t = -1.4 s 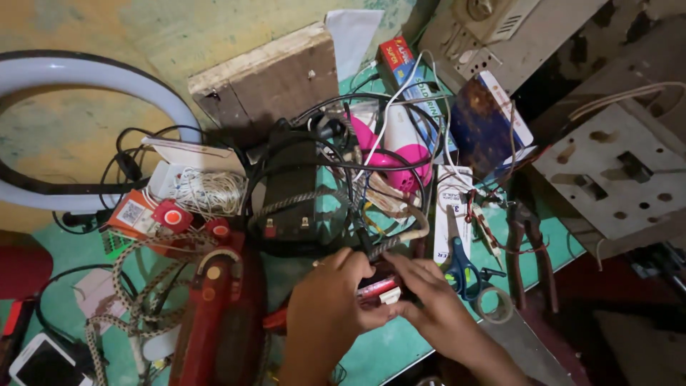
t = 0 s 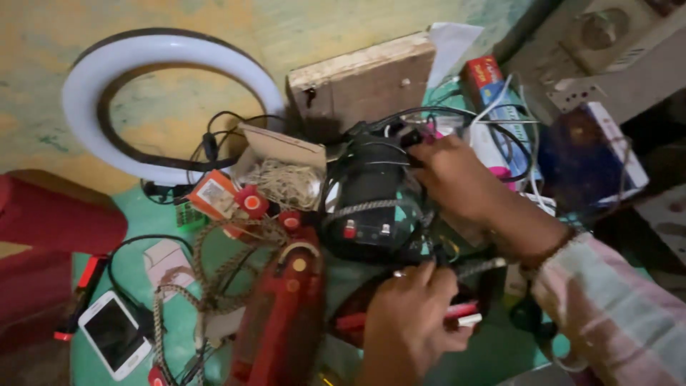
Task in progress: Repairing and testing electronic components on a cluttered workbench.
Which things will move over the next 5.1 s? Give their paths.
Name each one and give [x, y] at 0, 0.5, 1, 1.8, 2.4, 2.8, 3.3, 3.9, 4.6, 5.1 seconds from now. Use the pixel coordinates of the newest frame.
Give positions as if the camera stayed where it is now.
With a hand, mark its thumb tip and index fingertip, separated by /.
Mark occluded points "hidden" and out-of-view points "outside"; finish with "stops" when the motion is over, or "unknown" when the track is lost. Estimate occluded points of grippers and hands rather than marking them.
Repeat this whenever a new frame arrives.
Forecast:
bundle of black and braided power cords: [388, 180] [489, 145] [474, 208] [457, 281] [459, 277] [461, 280] [462, 285] [462, 285] stops
red and black clothes iron with white terminal block: [407, 311] [402, 311] [398, 314] [431, 318] [443, 327] [436, 329] [435, 330] [432, 336] [439, 332] [441, 332]
left hand: [466, 332]/[444, 295] [462, 330]/[443, 293] [459, 332]/[437, 293] [485, 335]/[465, 287] [496, 346]/[465, 298] [499, 353]/[461, 311] [482, 342]/[457, 312] [486, 340]/[460, 311] [486, 343]/[473, 311] [481, 348]/[479, 306]
right hand: [414, 183]/[414, 161] [572, 111]/[586, 98] unknown

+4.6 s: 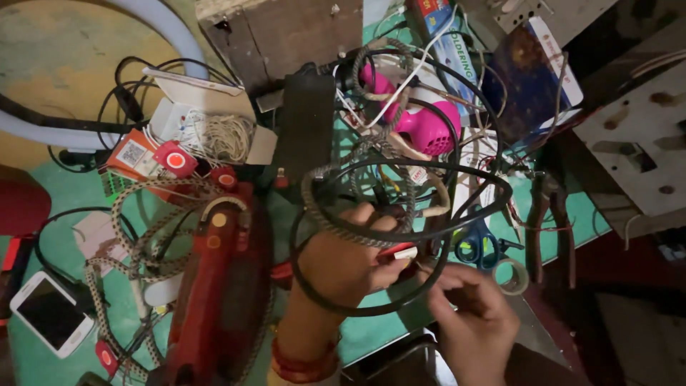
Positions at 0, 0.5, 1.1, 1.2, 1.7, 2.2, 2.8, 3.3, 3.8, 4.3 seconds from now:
left hand: [406, 264]/[391, 235] [400, 269]/[395, 229] [396, 268]/[396, 239] [396, 267]/[395, 238] [394, 269]/[392, 234] [393, 267]/[390, 226] [394, 267]/[387, 223] [396, 265]/[391, 229] [391, 268]/[395, 249] [401, 254]/[392, 231]
right hand: [429, 288]/[439, 271] [419, 277]/[419, 263] [414, 266]/[424, 253] [414, 265]/[424, 252] [415, 263]/[419, 253] [413, 263]/[423, 257] [411, 262]/[420, 249] [411, 263]/[418, 252] [412, 266]/[419, 254] [412, 268]/[417, 260]

